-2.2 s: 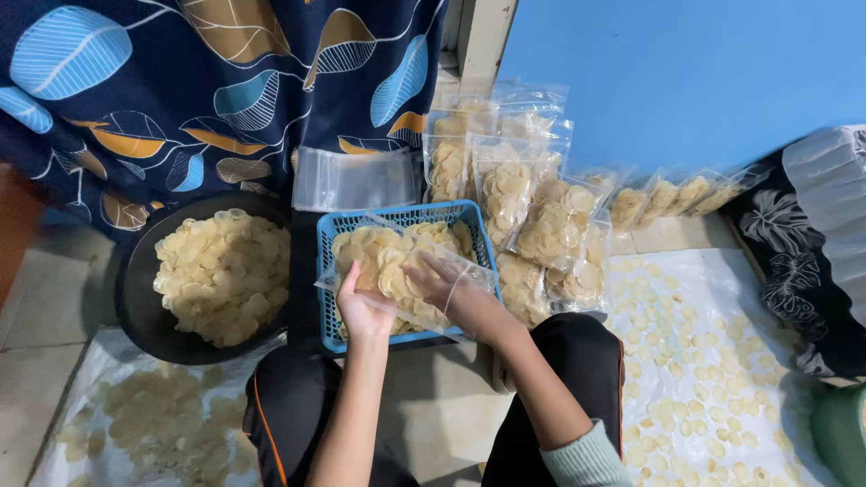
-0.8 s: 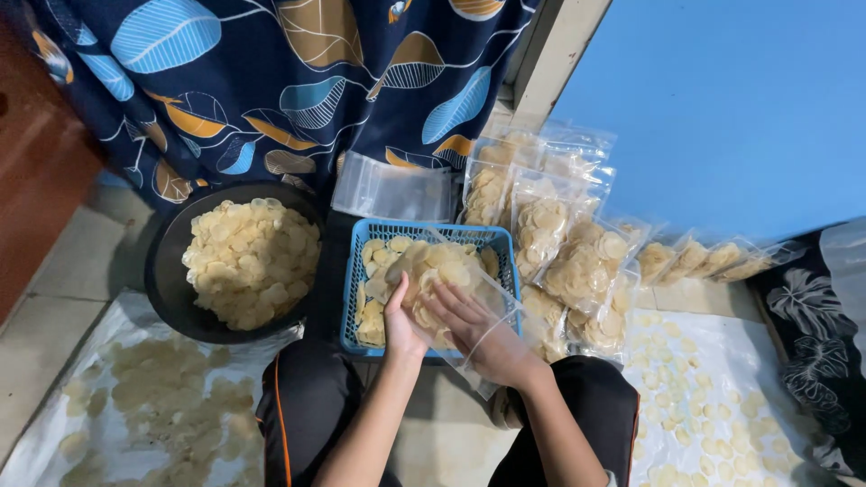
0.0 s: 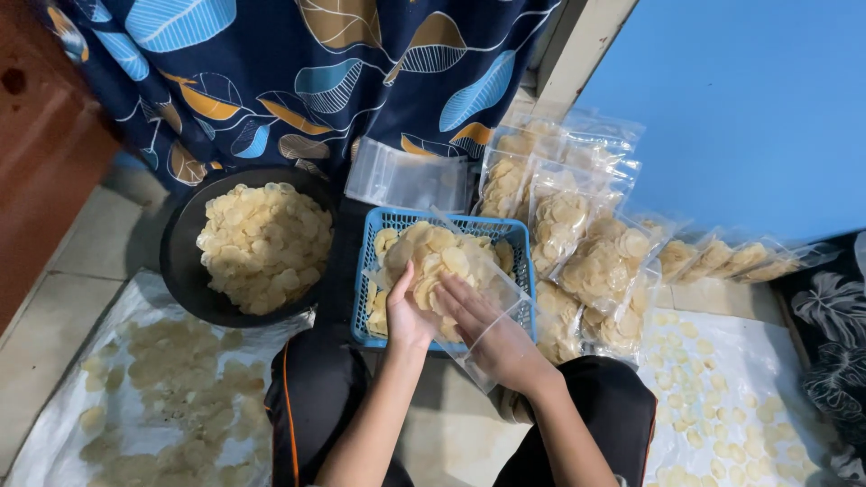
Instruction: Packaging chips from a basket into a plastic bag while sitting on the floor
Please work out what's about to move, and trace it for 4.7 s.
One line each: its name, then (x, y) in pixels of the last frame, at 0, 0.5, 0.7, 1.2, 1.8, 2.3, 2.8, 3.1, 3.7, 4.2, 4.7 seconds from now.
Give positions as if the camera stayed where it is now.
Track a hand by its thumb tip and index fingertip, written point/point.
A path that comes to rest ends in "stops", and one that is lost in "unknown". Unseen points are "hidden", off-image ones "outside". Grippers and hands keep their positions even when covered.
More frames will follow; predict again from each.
clear zip bag of chips: (444, 284) (438, 279) (438, 283) (440, 281) (449, 281) (450, 285) (452, 283) (439, 275) (455, 262) (442, 242) (430, 242)
left hand: (410, 254)/(424, 253) (397, 267)/(412, 253) (408, 262)/(424, 262) (417, 267)/(427, 266) (425, 259)/(432, 264) (426, 267)/(435, 270) (426, 265)/(437, 269) (409, 255)/(415, 257) (502, 305)/(477, 208) (471, 269)/(436, 188) (457, 286)/(421, 196)
right hand: (460, 325)/(433, 287) (476, 348)/(445, 317) (461, 316)/(457, 298) (454, 310)/(449, 287) (464, 334)/(448, 305) (485, 339)/(469, 306) (481, 336)/(458, 314) (511, 336)/(482, 286) (481, 268)/(472, 264) (537, 211)/(517, 204) (486, 313)/(490, 299)

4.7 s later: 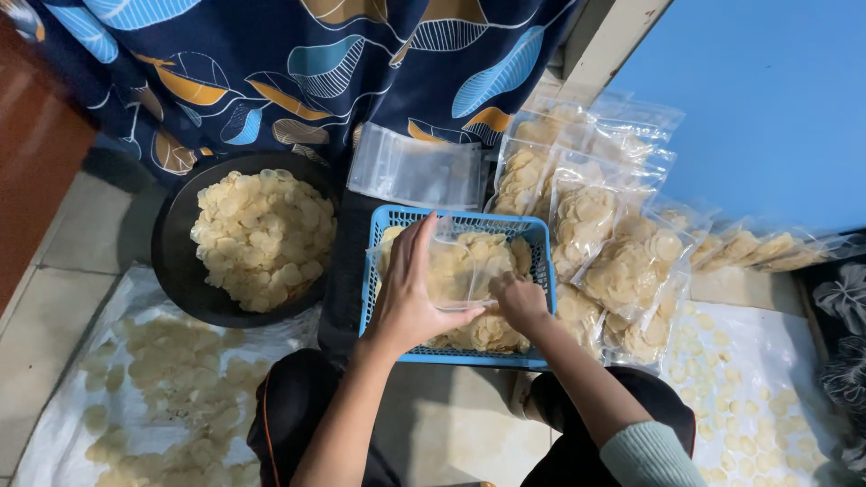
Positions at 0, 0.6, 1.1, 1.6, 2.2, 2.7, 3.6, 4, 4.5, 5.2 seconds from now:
clear zip bag of chips: (447, 264) (444, 268) (449, 266) (458, 269) (427, 258) (420, 257) (427, 258) (430, 258) (442, 258) (429, 253)
left hand: (478, 312)/(437, 212) (476, 318)/(450, 213) (478, 319)/(452, 211) (479, 318)/(458, 210) (464, 297)/(430, 201) (456, 290)/(416, 193) (464, 295)/(431, 196) (464, 295)/(432, 195) (469, 297)/(443, 192) (468, 292)/(432, 189)
right hand: (500, 311)/(504, 296) (475, 316)/(483, 305) (481, 281)/(483, 267) (492, 263)/(481, 253) (484, 302)/(477, 292) (487, 298)/(486, 280) (465, 336)/(470, 312) (463, 334)/(464, 310) (549, 232)/(573, 220) (468, 292)/(469, 279)

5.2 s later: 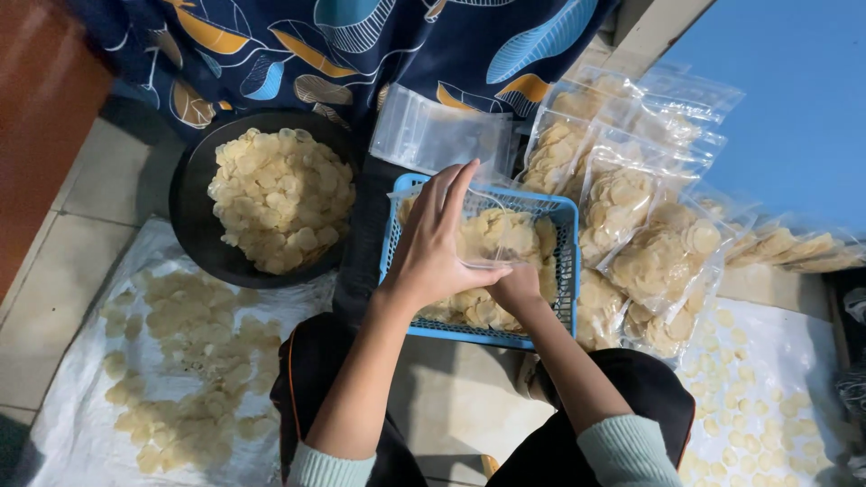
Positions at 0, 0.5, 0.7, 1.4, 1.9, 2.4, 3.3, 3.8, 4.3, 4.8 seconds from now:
right hand: (489, 272)/(491, 260) (471, 261)/(467, 238) (457, 253)/(459, 219) (603, 210)/(647, 204) (594, 211)/(576, 197) (465, 247)/(464, 227) (479, 241)/(486, 221) (583, 208)/(589, 201) (567, 205)/(561, 201) (482, 247)/(481, 238)

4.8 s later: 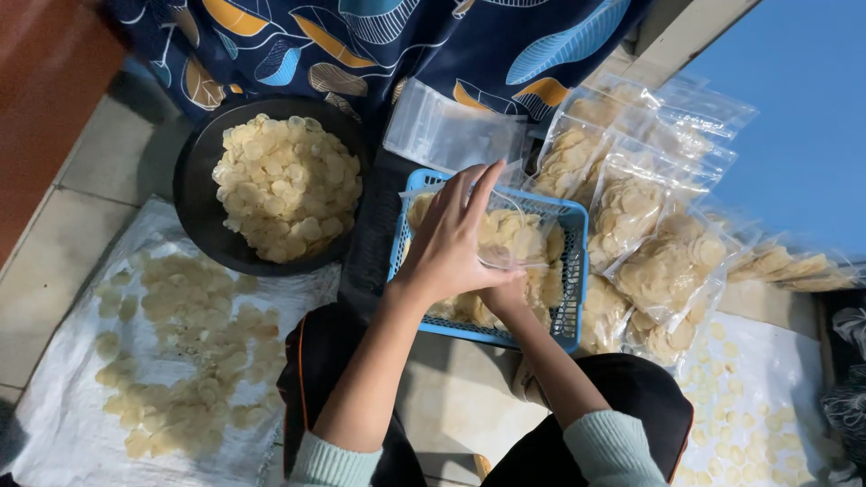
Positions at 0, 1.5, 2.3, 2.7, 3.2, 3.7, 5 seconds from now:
clear zip bag of chips: (487, 230) (501, 241) (488, 233) (486, 231) (486, 233) (499, 244) (488, 232)
left hand: (512, 269)/(505, 160) (520, 285)/(521, 172) (514, 275)/(510, 163) (511, 273)/(501, 155) (512, 273)/(502, 156) (514, 294)/(521, 183) (516, 277)/(508, 165)
right hand: (491, 246)/(490, 237) (533, 234)/(550, 215) (510, 286)/(520, 265) (522, 252)/(525, 256) (511, 309)/(517, 299) (592, 219)/(607, 215) (529, 240)/(534, 234)

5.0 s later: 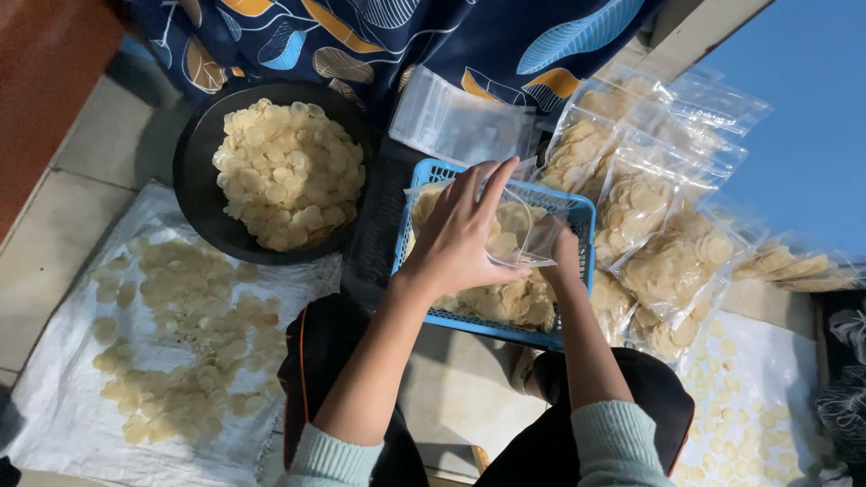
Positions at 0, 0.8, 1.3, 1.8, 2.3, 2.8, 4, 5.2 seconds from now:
clear zip bag of chips: (495, 225) (496, 228) (493, 227) (496, 227) (495, 227) (495, 230) (525, 252) (508, 260)
left hand: (522, 270)/(518, 156) (527, 271)/(516, 151) (522, 271)/(514, 152) (523, 273)/(517, 147) (519, 274)/(520, 158) (525, 273)/(517, 150) (520, 291)/(539, 173) (457, 215)/(468, 217)
right hand: (532, 232)/(538, 227) (519, 236)/(514, 227) (510, 244)/(507, 234) (508, 267)/(510, 257) (497, 253)/(503, 244) (496, 262)/(507, 254) (547, 263)/(532, 256) (515, 314)/(520, 285)

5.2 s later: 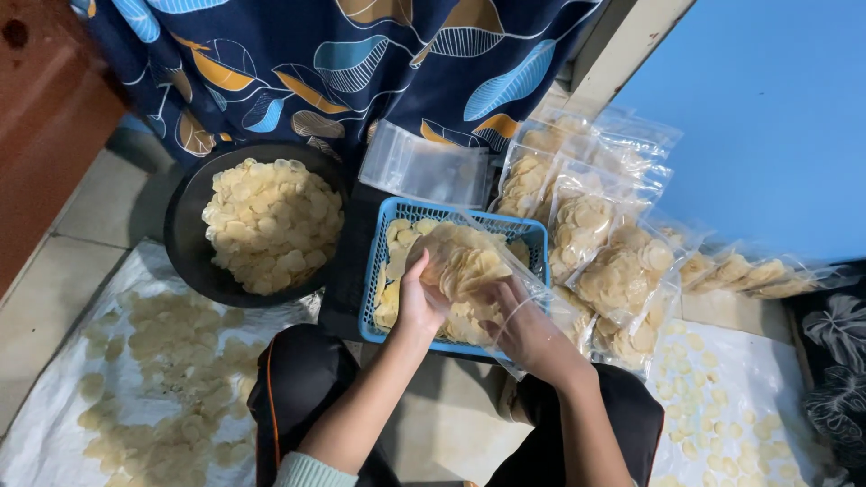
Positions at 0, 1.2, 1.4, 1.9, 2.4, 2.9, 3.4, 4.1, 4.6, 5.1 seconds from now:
clear zip bag of chips: (474, 277) (474, 290) (481, 305) (468, 296) (467, 287) (474, 295) (474, 297) (469, 291) stops
left hand: (426, 241)/(439, 244) (437, 273)/(449, 262) (446, 279)/(457, 274) (435, 275)/(448, 271) (428, 273)/(438, 269) (443, 278)/(452, 272) (445, 272)/(455, 278) (452, 278)/(455, 273) (446, 271)/(452, 269) (446, 270)/(454, 266)
right hand: (481, 324)/(484, 297) (492, 356)/(465, 308) (478, 340)/(457, 296) (505, 366)/(480, 350) (532, 344)/(509, 322) (521, 349)/(479, 311) (506, 336)/(483, 287) (493, 348)/(464, 308) (512, 342)/(489, 314) (501, 346)/(468, 308)

